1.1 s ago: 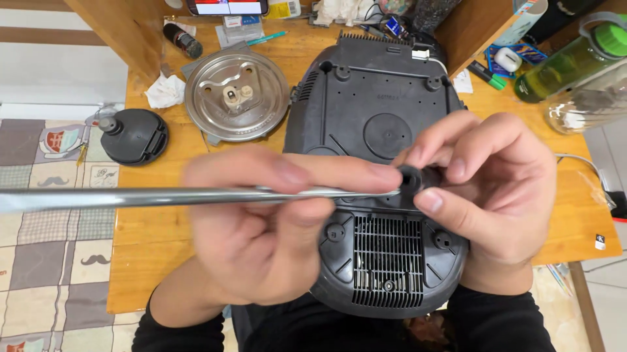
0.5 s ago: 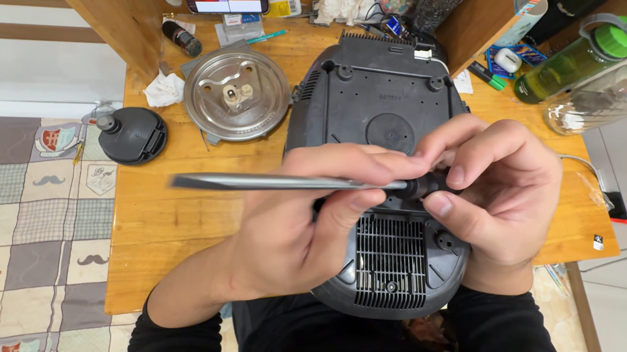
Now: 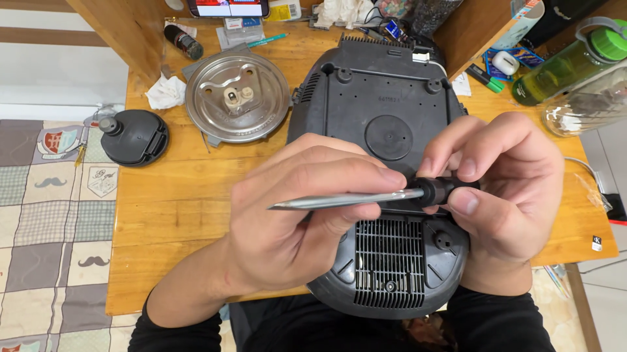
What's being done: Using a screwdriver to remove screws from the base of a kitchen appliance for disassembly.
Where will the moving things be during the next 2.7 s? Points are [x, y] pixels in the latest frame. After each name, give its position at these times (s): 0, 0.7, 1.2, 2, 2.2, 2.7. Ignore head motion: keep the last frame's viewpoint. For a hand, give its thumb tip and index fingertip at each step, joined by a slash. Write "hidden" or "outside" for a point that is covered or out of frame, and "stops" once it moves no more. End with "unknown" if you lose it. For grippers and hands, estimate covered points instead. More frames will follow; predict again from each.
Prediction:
metal flathead screwdriver shaft: [345, 199] [352, 184] [358, 191] [359, 185] [354, 190] [371, 210]
black screwdriver handle: [443, 190] [436, 187] [436, 192] [444, 196] [441, 198] [435, 215]
left hand: [369, 203]/[387, 178] [384, 189]/[393, 181] [391, 192]/[402, 184] [401, 194]/[413, 182] [399, 195]/[412, 190] [397, 208]/[420, 207]
right hand: [456, 194]/[473, 171] [429, 199]/[450, 188] [433, 201]/[445, 188] [431, 205]/[449, 180] [427, 209]/[442, 182] [446, 195]/[419, 193]

